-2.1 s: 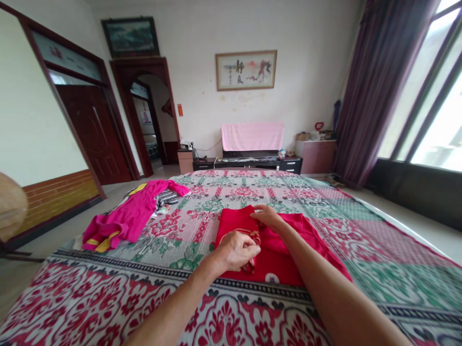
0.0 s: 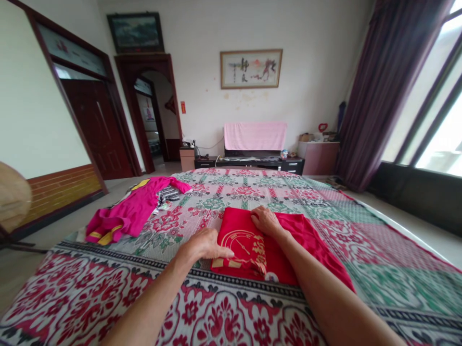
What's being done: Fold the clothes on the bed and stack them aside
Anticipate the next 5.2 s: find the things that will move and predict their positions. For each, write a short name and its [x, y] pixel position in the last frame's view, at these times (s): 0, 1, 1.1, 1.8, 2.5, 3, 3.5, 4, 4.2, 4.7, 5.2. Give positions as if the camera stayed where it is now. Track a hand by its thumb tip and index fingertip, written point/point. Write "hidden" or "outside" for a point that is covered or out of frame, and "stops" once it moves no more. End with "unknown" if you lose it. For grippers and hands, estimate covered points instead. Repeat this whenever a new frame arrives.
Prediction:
red shirt with gold print: [270, 249] [272, 249] [272, 249] [279, 235] [242, 239] [262, 228] [264, 229] [263, 244] [260, 245] [259, 245] [231, 232]
left hand: [232, 255]/[218, 243] [242, 268]/[249, 269] [243, 272]/[250, 274] [229, 266]/[213, 262] [203, 223]/[205, 219] [269, 255]/[270, 250] [280, 256]/[282, 254] [261, 243]/[248, 250] [243, 251]/[228, 258] [233, 255]/[230, 255] [203, 220]/[203, 219]
right hand: [253, 215]/[251, 215] [253, 215]/[251, 215] [253, 216]/[251, 216] [221, 216]/[227, 210] [224, 191]/[225, 194] [269, 204]/[271, 207] [273, 215]/[268, 207] [276, 213]/[279, 206] [275, 214]/[276, 206] [276, 219]/[271, 210] [261, 220]/[258, 212]

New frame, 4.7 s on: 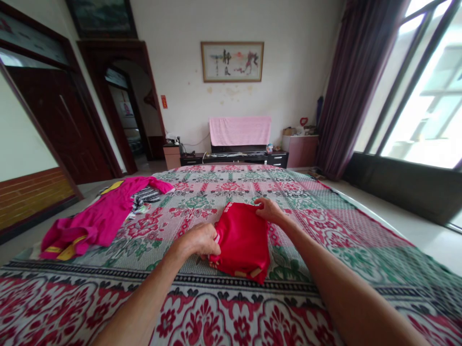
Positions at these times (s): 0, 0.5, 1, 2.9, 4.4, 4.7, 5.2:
red shirt with gold print: [242, 240] [214, 230] [217, 229] [215, 217] [226, 234] stops
left hand: [214, 254]/[211, 254] [183, 220]/[184, 219] [189, 239]/[179, 246] [177, 206]/[182, 200] [192, 213]/[190, 213] [191, 217]/[188, 214] [191, 230]/[196, 223]
right hand: [259, 213]/[254, 204] [244, 215]/[241, 207] [245, 219]/[243, 216] unknown

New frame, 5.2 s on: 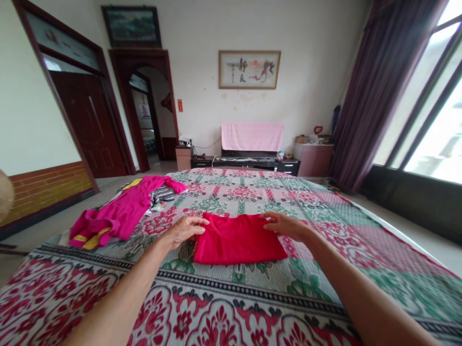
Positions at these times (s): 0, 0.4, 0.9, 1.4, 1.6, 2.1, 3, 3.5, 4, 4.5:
red shirt with gold print: [237, 238] [235, 237] [281, 221] [340, 228] [359, 227] [356, 231] stops
left hand: [206, 232]/[210, 225] [207, 235]/[210, 222] [260, 219]/[255, 204] [317, 223]/[306, 208] [328, 218]/[315, 204] [261, 227]/[263, 227] [192, 222]/[192, 220] [192, 222]/[192, 220] [191, 222]/[192, 221] [184, 219]/[187, 214]
right hand: [264, 227]/[259, 220] [262, 225]/[261, 217] [314, 213]/[309, 202] [373, 224]/[364, 211] [394, 216]/[387, 206] [303, 221]/[293, 220] [260, 221]/[254, 221] stops

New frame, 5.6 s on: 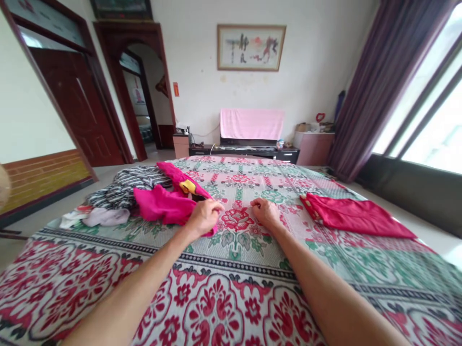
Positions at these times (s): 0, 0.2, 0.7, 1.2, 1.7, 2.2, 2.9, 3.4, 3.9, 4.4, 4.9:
magenta shirt with yellow trim: [173, 200] [188, 201] [195, 206] [210, 211] [209, 213] [220, 211] [228, 217] [232, 208] stops
left hand: [210, 211]/[220, 210] [232, 228]/[240, 230] [197, 199]/[190, 200] [227, 202]/[229, 203] [202, 203]/[200, 198] [209, 192]/[208, 192] [211, 205]/[209, 193] unknown
right hand: [257, 206]/[251, 205] [256, 207]/[250, 205] [256, 207]/[250, 206] [256, 203]/[251, 202] [234, 214]/[233, 203] [255, 195]/[248, 194] [257, 198]/[253, 197] [266, 191]/[263, 190] [270, 190]/[266, 187] [245, 209]/[245, 201] [254, 213]/[245, 207]

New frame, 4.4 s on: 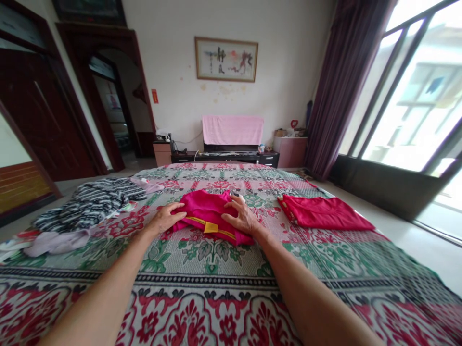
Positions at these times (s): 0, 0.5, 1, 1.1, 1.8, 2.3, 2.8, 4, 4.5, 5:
magenta shirt with yellow trim: [209, 214] [210, 215] [210, 216] [210, 215] [212, 215] [212, 215] [211, 216] [226, 208] [217, 200] [216, 211]
left hand: [187, 213]/[185, 206] [183, 217]/[188, 210] [183, 211]/[189, 208] [184, 211]/[189, 207] [184, 211]/[188, 208] [190, 199]/[190, 209] [205, 201]/[207, 205] [184, 214]/[187, 212] [122, 192]/[120, 190] [157, 198]/[154, 191]
right hand: [224, 217]/[224, 208] [233, 220]/[224, 214] [232, 213]/[224, 213] [232, 213]/[224, 213] [234, 210]/[226, 209] [229, 199]/[223, 197] [207, 220]/[211, 211] [260, 170]/[260, 175] [276, 173]/[281, 177] [256, 186]/[254, 181]

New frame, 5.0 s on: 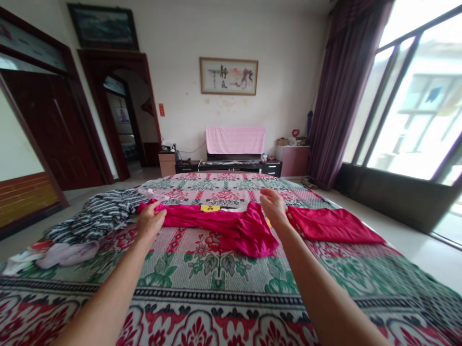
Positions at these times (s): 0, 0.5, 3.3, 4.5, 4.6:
magenta shirt with yellow trim: [220, 222] [215, 221] [210, 209] stops
left hand: [163, 209]/[161, 202] [170, 223]/[171, 215] unknown
right hand: [261, 197]/[258, 192] [236, 224]/[237, 228] [247, 175]/[246, 172] [236, 219]/[237, 226] [242, 210]/[245, 218]

